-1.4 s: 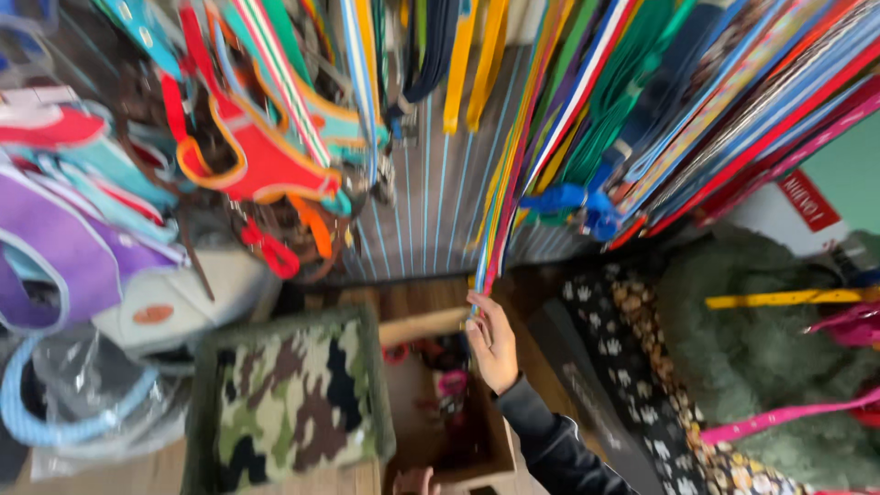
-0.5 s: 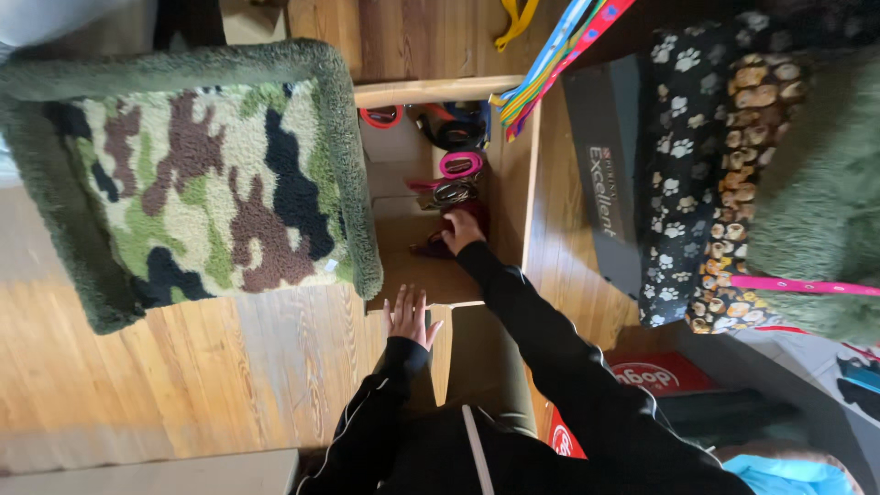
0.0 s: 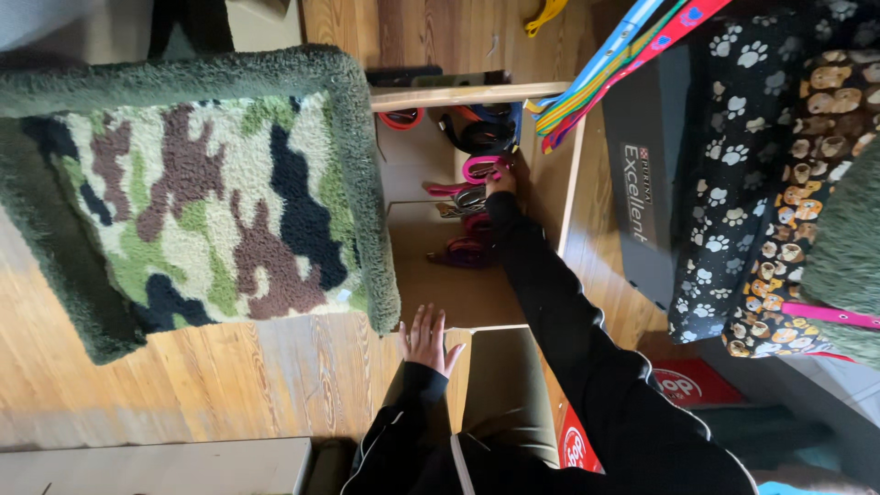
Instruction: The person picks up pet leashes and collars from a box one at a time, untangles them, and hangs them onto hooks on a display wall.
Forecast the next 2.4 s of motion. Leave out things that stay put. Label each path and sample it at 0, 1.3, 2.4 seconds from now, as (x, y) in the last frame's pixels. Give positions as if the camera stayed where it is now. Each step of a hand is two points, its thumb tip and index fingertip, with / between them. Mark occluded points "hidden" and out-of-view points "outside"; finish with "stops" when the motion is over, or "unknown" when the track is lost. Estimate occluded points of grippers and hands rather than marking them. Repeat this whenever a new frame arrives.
bright pink leash: (481, 169) (456, 378) (514, 446)
left hand: (466, 344)/(444, 310) (465, 332)/(490, 339) (518, 329)/(494, 294)
right hand: (486, 171)/(494, 160) (492, 268)/(475, 261) (540, 408)/(515, 417)

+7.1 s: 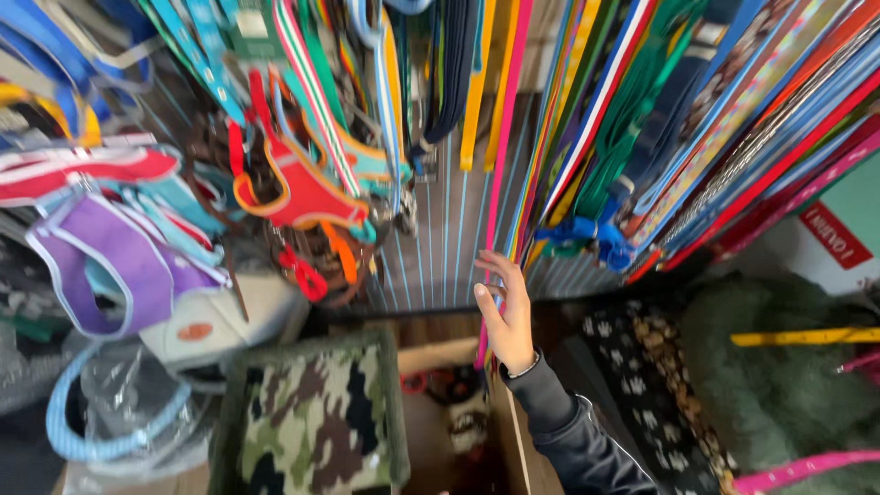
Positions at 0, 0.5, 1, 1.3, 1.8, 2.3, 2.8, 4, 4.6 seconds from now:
brown and cream patterned leash: (467, 429) (467, 429) (467, 429) (467, 429) (466, 447) (461, 474) (472, 469) (451, 472) (459, 444)
right hand: (480, 286)/(485, 256) (448, 383)/(449, 367) (457, 458)/(458, 451) (468, 465)/(467, 453) (465, 467)/(465, 464) (463, 492)/(464, 488) (478, 450)/(473, 456) (468, 391)/(467, 390) (458, 432)/(459, 429)

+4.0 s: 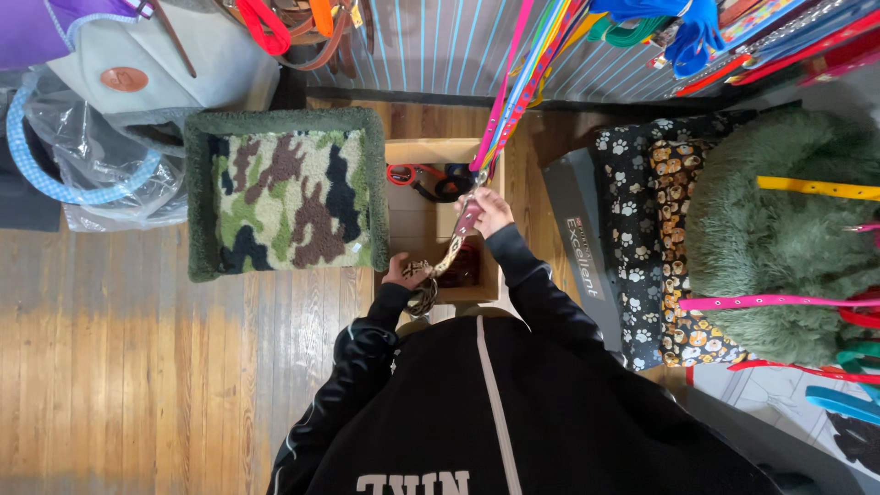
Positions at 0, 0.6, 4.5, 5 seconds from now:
brown and cream patterned leash: (443, 265) (456, 245) hidden hidden
left hand: (428, 268)/(407, 253) (477, 272)/(479, 275) unknown
right hand: (474, 192)/(472, 191) (459, 236)/(460, 233) unknown

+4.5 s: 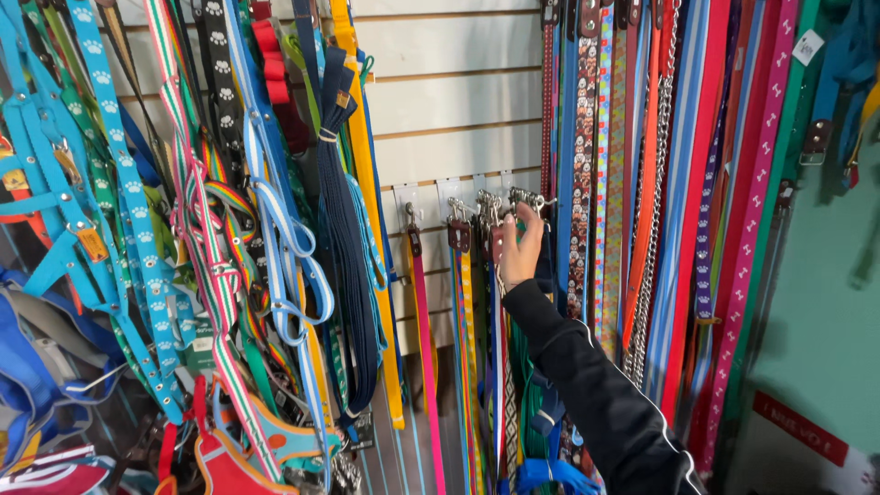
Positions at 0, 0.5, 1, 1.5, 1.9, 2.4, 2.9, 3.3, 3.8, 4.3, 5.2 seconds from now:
right hand: (510, 218)/(518, 207) (484, 406)/(469, 376) outside outside outside outside outside outside outside outside outside

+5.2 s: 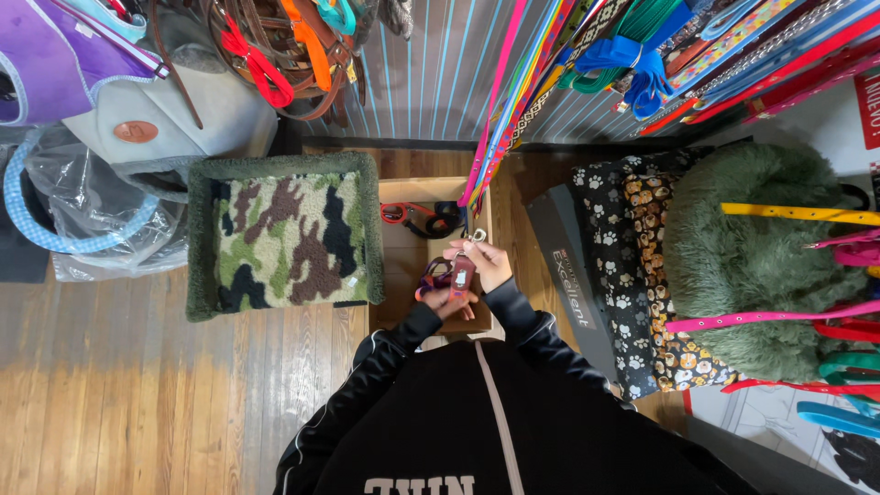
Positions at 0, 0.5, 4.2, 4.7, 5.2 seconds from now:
orange and purple paw-print leash: (448, 281) (452, 270) outside (492, 146) (492, 146)
right hand: (461, 243)/(450, 243) (474, 219)/(455, 223) outside outside (477, 204)/(472, 177)

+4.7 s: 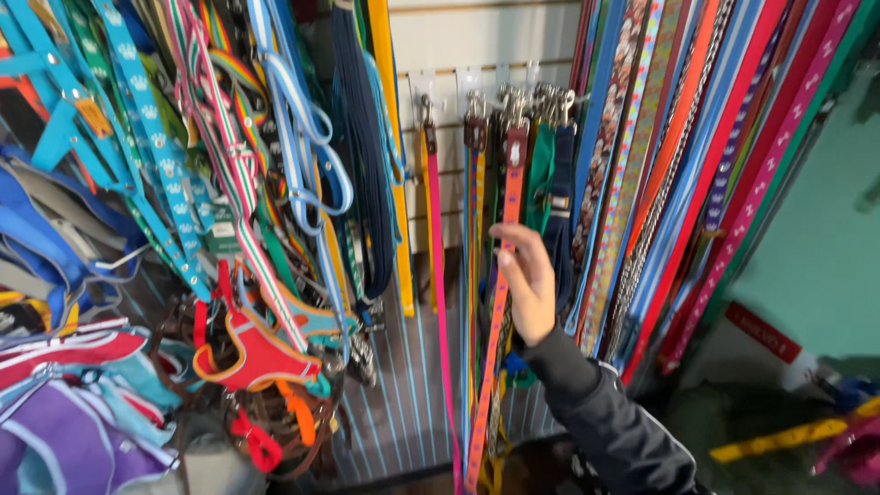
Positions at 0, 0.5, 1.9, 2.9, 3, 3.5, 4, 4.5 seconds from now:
right hand: (503, 254)/(499, 229) outside/(423, 478) outside outside outside outside outside outside

